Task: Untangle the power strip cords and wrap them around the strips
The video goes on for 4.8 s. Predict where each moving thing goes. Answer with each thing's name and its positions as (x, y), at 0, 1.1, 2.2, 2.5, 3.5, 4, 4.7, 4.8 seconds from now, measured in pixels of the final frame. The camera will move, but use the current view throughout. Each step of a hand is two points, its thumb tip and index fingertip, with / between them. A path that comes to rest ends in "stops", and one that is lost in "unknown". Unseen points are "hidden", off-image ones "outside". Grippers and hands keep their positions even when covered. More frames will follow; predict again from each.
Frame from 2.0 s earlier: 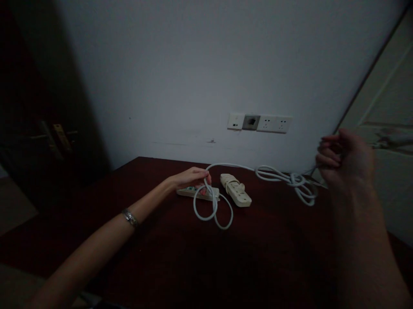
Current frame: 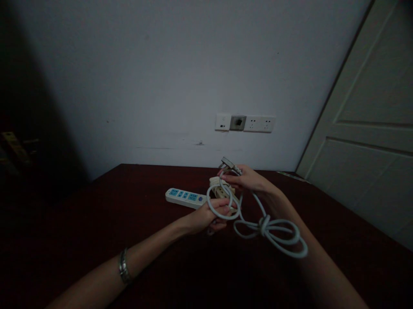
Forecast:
left hand: (233, 210)/(238, 213) (231, 203)/(230, 211) (209, 190)/(221, 195) (214, 194)/(222, 197) (230, 229)/(238, 206) (226, 215)/(230, 217) (227, 230)/(225, 242) (225, 220)/(223, 234)
right hand: (221, 178)/(219, 178) (231, 175)/(231, 172) (209, 171)/(209, 176) (217, 166)/(218, 171) (242, 156)/(243, 158) (235, 154)/(237, 158) (241, 156)/(244, 157) (243, 155)/(244, 156)

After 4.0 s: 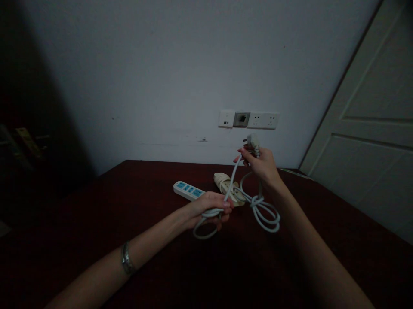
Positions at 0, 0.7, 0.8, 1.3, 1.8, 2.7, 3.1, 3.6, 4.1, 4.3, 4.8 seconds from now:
white power strip with blue sockets and cord: (193, 192) (194, 194) (193, 192) (184, 188) (183, 187) (194, 194) (193, 194) (194, 194) (190, 191) stops
left hand: (228, 206)/(232, 208) (229, 220)/(227, 230) (227, 211)/(225, 223) (207, 193)/(220, 186) (208, 178)/(215, 178) (210, 182)/(210, 190) (211, 191)/(222, 189) (214, 184)/(212, 193) (225, 202)/(215, 210) (226, 203)/(215, 211) (219, 198)/(217, 204)
right hand: (238, 149)/(240, 153) (243, 151)/(246, 152) (245, 150)/(247, 151) (240, 153)/(244, 152) (221, 195)/(219, 194) (225, 189)/(222, 192) (225, 180)/(228, 185) (223, 190)/(229, 192) (240, 206)/(239, 205) (241, 206)/(240, 205) (231, 204)/(233, 202)

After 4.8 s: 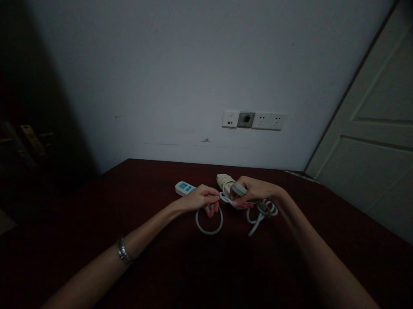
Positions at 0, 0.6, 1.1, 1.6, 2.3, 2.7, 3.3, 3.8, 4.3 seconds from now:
white power strip with blue sockets and cord: (192, 191) (193, 192) (193, 192) (192, 192) (197, 196) (200, 200) (183, 178) (198, 213) (226, 268)
left hand: (223, 200)/(220, 207) (221, 193)/(222, 196) (220, 195)/(223, 199) (224, 203)/(216, 210) (182, 202)/(197, 189) (191, 202)/(197, 192) (176, 211)/(174, 181) (182, 220)/(193, 196) outside/(206, 245)
right hand: (235, 208)/(237, 205) (231, 197)/(235, 194) (231, 200)/(237, 200) (239, 203)/(242, 202) (239, 200)/(237, 192) (236, 188)/(234, 180) (243, 207)/(243, 210) (291, 301)/(265, 305) (258, 218)/(253, 215)

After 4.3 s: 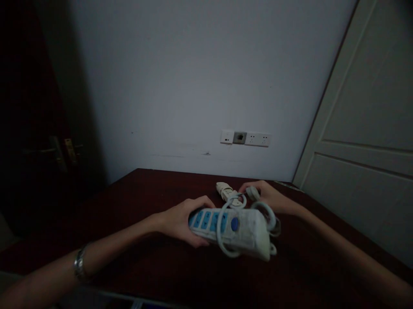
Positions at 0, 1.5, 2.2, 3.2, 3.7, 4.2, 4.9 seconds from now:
white power strip with blue sockets and cord: (226, 229) (232, 192) (216, 171) (238, 215) (240, 240) (230, 223) (231, 218)
left hand: (204, 250)/(214, 216) (221, 218)/(217, 180) (216, 183)/(212, 168) (222, 218)/(235, 204) (218, 249)/(230, 221) (214, 234)/(222, 215) (220, 233)/(224, 213)

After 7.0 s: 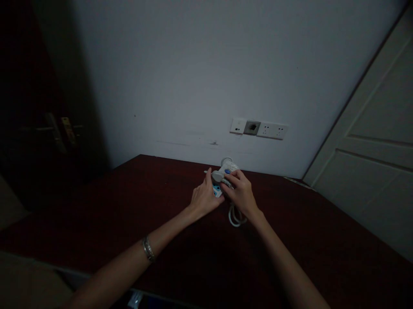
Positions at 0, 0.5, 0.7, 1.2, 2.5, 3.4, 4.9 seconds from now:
white power strip with blue sockets and cord: (221, 180) (218, 186) (216, 188) (211, 187) (210, 184) (212, 195) (217, 210)
left hand: (222, 196)/(211, 168) (224, 192)/(212, 171) (222, 189)/(211, 169) (216, 185)/(211, 174) (214, 182)/(209, 170) (217, 186)/(210, 183) (227, 211)/(232, 193)
right hand: (223, 183)/(220, 177) (231, 183)/(229, 183) (229, 188)/(229, 188) (232, 184)/(230, 183) (229, 185)/(227, 178) (228, 187)/(226, 182) (233, 165)/(244, 163)

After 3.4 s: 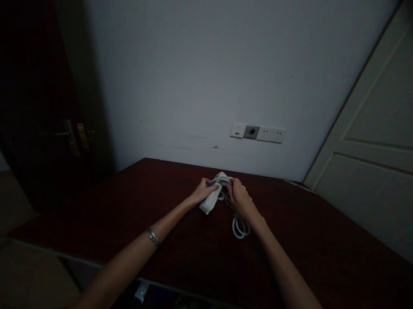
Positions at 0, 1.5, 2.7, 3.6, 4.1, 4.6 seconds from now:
white power strip with blue sockets and cord: (213, 194) (217, 206) (215, 190) (215, 199) (215, 199) (217, 203)
left hand: (218, 186)/(212, 184) (227, 207)/(231, 192) (218, 183)/(219, 175) (222, 188)/(224, 181) (224, 187)/(221, 179) (226, 198)/(227, 184)
right hand: (228, 186)/(226, 182) (231, 164)/(241, 163) (232, 202)/(225, 187) (234, 178)/(234, 177) (236, 182)/(235, 172) (242, 187)/(235, 181)

